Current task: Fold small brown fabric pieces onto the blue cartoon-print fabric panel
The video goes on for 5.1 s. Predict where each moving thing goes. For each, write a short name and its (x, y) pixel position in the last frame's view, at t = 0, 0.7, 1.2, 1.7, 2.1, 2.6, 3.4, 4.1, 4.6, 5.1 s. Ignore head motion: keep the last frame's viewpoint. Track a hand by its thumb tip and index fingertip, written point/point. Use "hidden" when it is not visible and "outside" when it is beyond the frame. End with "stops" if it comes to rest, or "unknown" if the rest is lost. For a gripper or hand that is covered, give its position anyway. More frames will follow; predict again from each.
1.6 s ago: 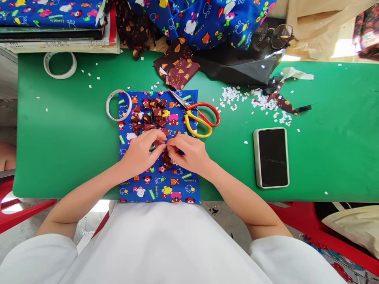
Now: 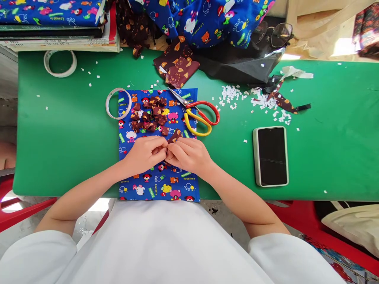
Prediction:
left hand: (164, 149)/(164, 154) (164, 144)/(162, 148) (165, 146)/(166, 150) (166, 147)/(167, 153) (166, 146)/(166, 152) (167, 146)/(165, 153) (166, 146)/(165, 154) (163, 139)/(160, 148) (164, 146)/(165, 152) (164, 145)/(164, 151)
right hand: (167, 148)/(173, 157) (171, 144)/(170, 149) (172, 146)/(171, 152) (173, 148)/(173, 155) (173, 148)/(174, 154) (173, 149)/(172, 155) (172, 149)/(170, 155) (174, 142)/(173, 147) (171, 138)/(169, 138) (168, 147)/(169, 152)

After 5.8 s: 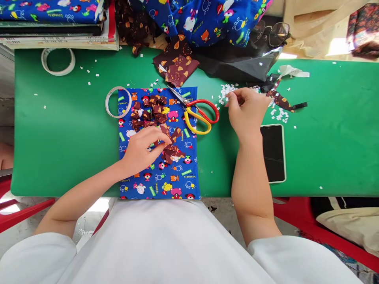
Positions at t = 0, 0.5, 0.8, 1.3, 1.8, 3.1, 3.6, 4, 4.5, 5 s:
white tape roll: (118, 102) (118, 102) (118, 102) (118, 102) (118, 102) (118, 102) (118, 102) (118, 102) (118, 101) (121, 93)
small brown fabric piece: (168, 136) (168, 137) (172, 141) (175, 143) (171, 140) (168, 138) (165, 130) (146, 115) hidden hidden
left hand: (165, 142)/(169, 145) (169, 144)/(169, 146) (172, 149)/(172, 151) (171, 149)/(175, 151) (168, 141)/(170, 140) (167, 141)/(165, 139) (160, 134)/(159, 133) (143, 120)/(147, 113) (130, 113)/(130, 111) (126, 108)/(130, 99)
right hand: (229, 96)/(225, 101) (193, 116)/(188, 118) (170, 137)/(167, 139) (170, 134)/(168, 137) (168, 136)/(169, 137) (167, 139)/(170, 143) (175, 133)/(171, 132) (196, 112)/(195, 108) (195, 119)/(194, 107) (191, 117)/(194, 110)

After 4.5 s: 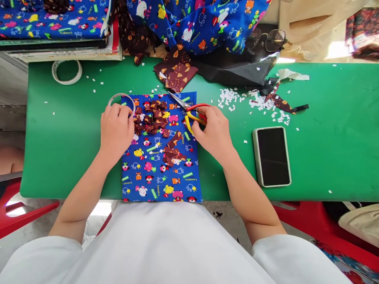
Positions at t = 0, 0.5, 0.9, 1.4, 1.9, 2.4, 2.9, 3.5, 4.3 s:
red and yellow handled scissors: (193, 114) (192, 115) (181, 129) (178, 131) (177, 130) (177, 130) (179, 131) (188, 120) (194, 117)
white tape roll: (121, 106) (125, 100) (132, 99) (145, 109) (147, 111) (148, 111) (147, 109) (124, 99) (121, 112)
left hand: (132, 117)/(133, 116) (129, 113)/(132, 105) (138, 117)/(141, 112) (148, 128)/(151, 123) (151, 128)/(149, 119) (153, 127)/(149, 121) (150, 129)/(150, 125) (135, 118)/(138, 115) (157, 134)/(158, 136)
right hand: (195, 122)/(194, 111) (191, 121)/(194, 114) (182, 132)/(186, 124) (177, 134)/(181, 126) (175, 134)/(184, 130) (176, 133)/(186, 132) (176, 136)/(188, 134) (184, 125)/(193, 127) (205, 127)/(205, 114)

